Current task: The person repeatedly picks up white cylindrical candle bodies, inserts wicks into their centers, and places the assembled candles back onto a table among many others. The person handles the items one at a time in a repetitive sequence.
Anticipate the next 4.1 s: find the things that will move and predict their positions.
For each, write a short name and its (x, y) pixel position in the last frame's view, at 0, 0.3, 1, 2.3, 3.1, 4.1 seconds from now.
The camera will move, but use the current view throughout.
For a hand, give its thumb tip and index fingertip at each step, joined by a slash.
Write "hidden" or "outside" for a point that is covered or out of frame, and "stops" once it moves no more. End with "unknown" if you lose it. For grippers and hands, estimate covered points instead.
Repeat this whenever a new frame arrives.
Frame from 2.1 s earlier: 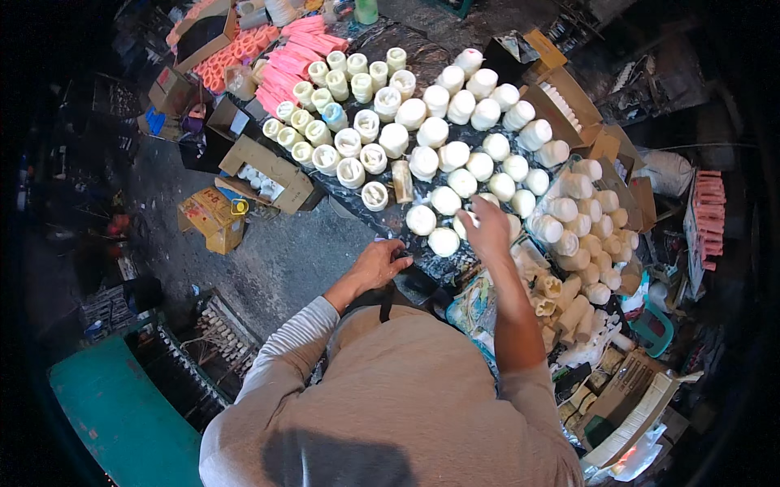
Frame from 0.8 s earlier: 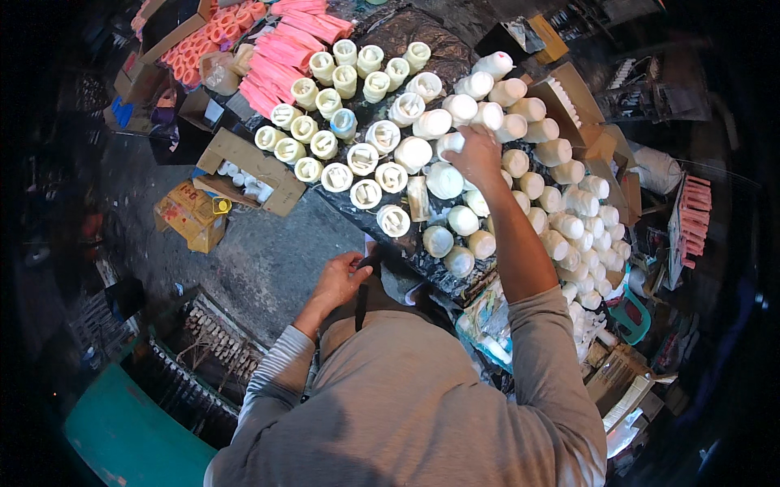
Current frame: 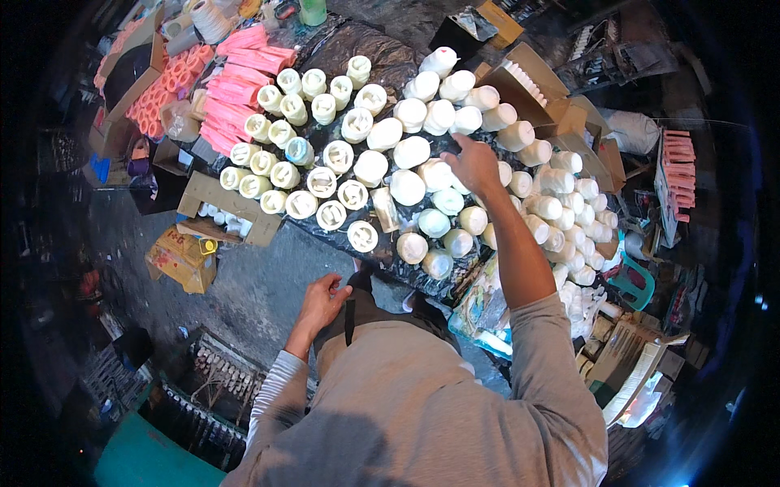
white cylindrical candle mold: (500, 117) (500, 117) (503, 116) (477, 311) (485, 306) (479, 307)
left hand: (349, 289)/(338, 278) (335, 293)/(323, 284) (351, 288)/(339, 274) (474, 320)/(474, 293) (480, 303)/(478, 300) (473, 304)/(472, 296)
right hand: (445, 158)/(456, 140) (486, 94)/(500, 80) (472, 127)/(471, 100) (474, 313)/(478, 300) (491, 297)/(482, 300) (482, 303)/(479, 290)

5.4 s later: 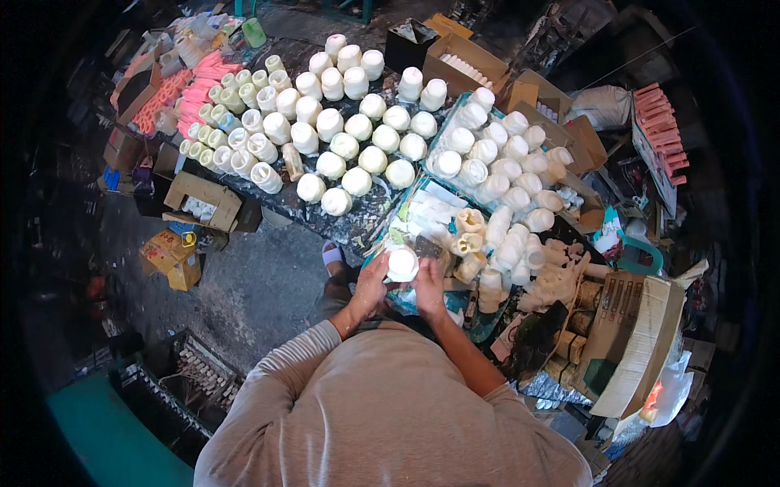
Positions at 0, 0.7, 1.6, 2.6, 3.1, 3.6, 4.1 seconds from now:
white cylindrical candle mold: (401, 264) (418, 256) (414, 251) (418, 250) (410, 244) (406, 278) (409, 278)
left hand: (383, 256)/(398, 252) (404, 254)/(409, 246) (390, 241)/(397, 250) (397, 250)/(403, 239) (389, 233)/(395, 232) (384, 247)/(390, 258) (391, 266)/(399, 259)
right hand: (419, 261)/(407, 262) (433, 258)/(426, 248) (431, 246)/(424, 251) (435, 243)/(422, 237) (425, 233)/(415, 223) (417, 260)/(412, 262) (428, 258)/(421, 264)

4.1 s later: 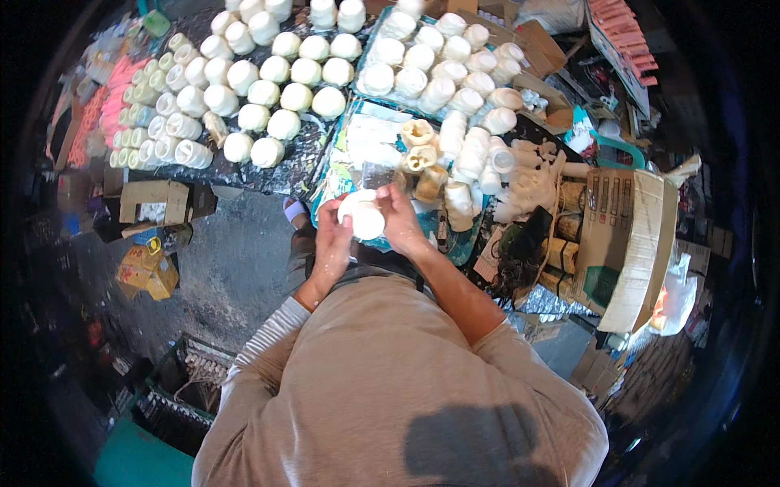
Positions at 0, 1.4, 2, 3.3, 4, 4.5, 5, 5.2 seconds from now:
white cylindrical candle mold: (362, 215) (363, 226) (358, 207) (359, 219) (356, 215) (364, 175) (343, 170) (355, 157)
white molded candle: hidden hidden hidden hidden (352, 249) (374, 209) (369, 199) (378, 191)
left hand: (337, 207)/(345, 197) (342, 176)/(350, 200) (338, 197)/(353, 189) (342, 180)/(364, 186) (356, 166)/(362, 196) (366, 149)/(350, 167) (366, 144)/(360, 160) (356, 126)/(353, 142)
right hand: (378, 188)/(374, 197) (381, 188)/(368, 198) (371, 188)/(362, 188) (382, 197)/(374, 181) (370, 187)/(355, 181) (374, 187)/(357, 186) (368, 209)/(349, 191) (369, 208)/(361, 179)

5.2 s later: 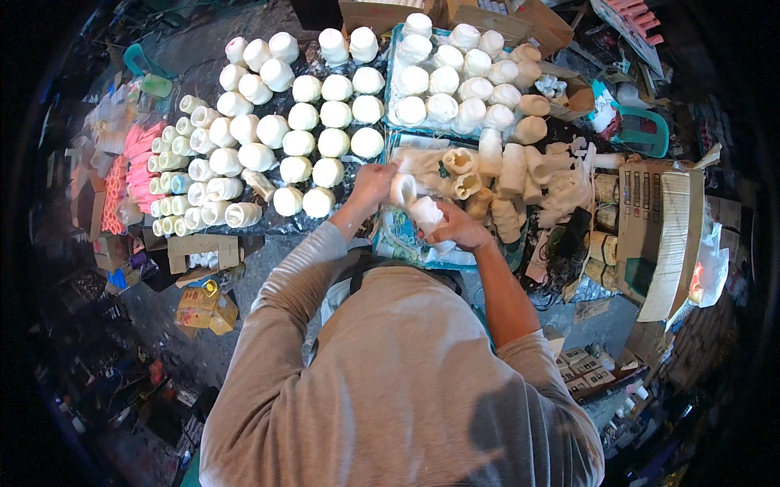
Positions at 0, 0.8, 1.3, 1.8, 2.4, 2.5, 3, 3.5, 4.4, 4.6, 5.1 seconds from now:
white cylindrical candle mold: (402, 190) (389, 218) (376, 223) (403, 225) (507, 240) (520, 246) (460, 253) (426, 224) (421, 219) (409, 219) (405, 247)
white molded candle: (433, 224) (713, 276) (661, 272) (637, 285) hidden hidden hidden hidden hidden hidden hidden
left hand: (398, 161)/(397, 175) (374, 209)/(375, 202) (369, 218)/(382, 210) (383, 240)/(401, 228) (490, 238)/(479, 222) (502, 244)/(493, 225) (449, 253)/(445, 234) (420, 241)/(417, 222) (388, 218)/(400, 207) (426, 228)/(416, 206) (421, 253)/(406, 237)
right hand: (428, 243)/(414, 214) (714, 266)/(725, 261) (666, 265)/(663, 263) (640, 276)/(644, 292) (666, 300)/(656, 276) (565, 261)/(547, 228) (459, 257)/(460, 234) (427, 230)/(436, 219) (435, 248)/(430, 236) (429, 262)/(427, 239) (434, 259)/(430, 230)

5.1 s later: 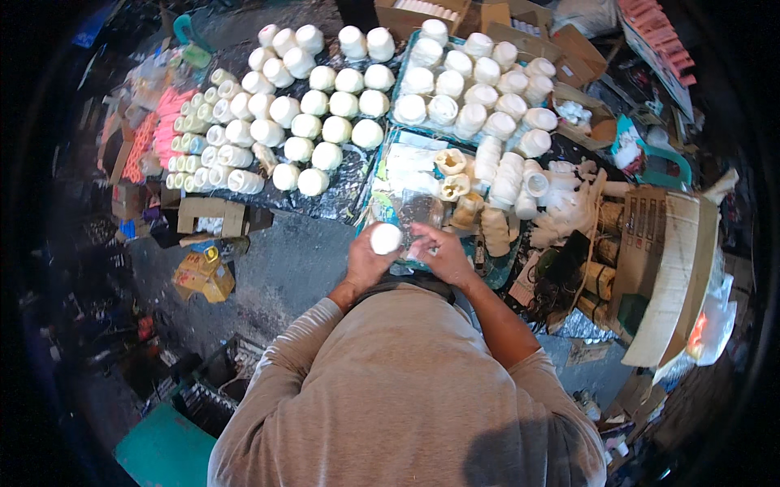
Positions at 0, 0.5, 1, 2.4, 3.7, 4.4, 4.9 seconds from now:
white cylindrical candle mold: (386, 240) (333, 231) (326, 211) (350, 223) (361, 222) (365, 242) (378, 220)
thin candle wick: hidden hidden (420, 141) (353, 225) hidden hidden hidden
left hand: (401, 249)/(389, 230) (357, 240)/(338, 218) (342, 217)/(330, 199) (358, 225)/(343, 173) (368, 230)/(353, 168) (379, 258)/(378, 213) (384, 243)/(384, 207)
right hand: (411, 255)/(413, 226) (401, 154)/(413, 156) (412, 133)/(417, 125) (379, 231)/(365, 223) (376, 238)/(376, 232) (379, 231)/(376, 228) (402, 230)/(399, 229)

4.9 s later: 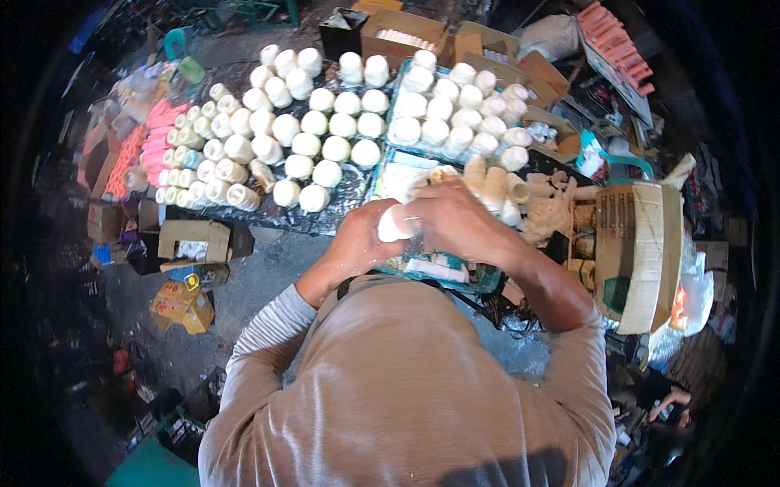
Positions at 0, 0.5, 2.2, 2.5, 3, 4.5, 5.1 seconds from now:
white cylindrical candle mold: (395, 224) (397, 223) (369, 178) (362, 177) (362, 194) (249, 93) (233, 84)
thin candle wick: hidden hidden hidden (412, 209) (392, 229) hidden hidden
left hand: (402, 244)/(399, 212) (406, 242)/(402, 208) (334, 153)/(350, 146) (339, 156)/(335, 140) (336, 176)/(330, 170) (229, 206)/(232, 199) (225, 200)/(227, 194)
right hand: (423, 228)/(419, 228) (426, 227)/(419, 223) (363, 179)/(375, 160) (404, 196)/(404, 193) (394, 229)/(398, 231) (263, 98)/(252, 85) (261, 90)/(268, 73)

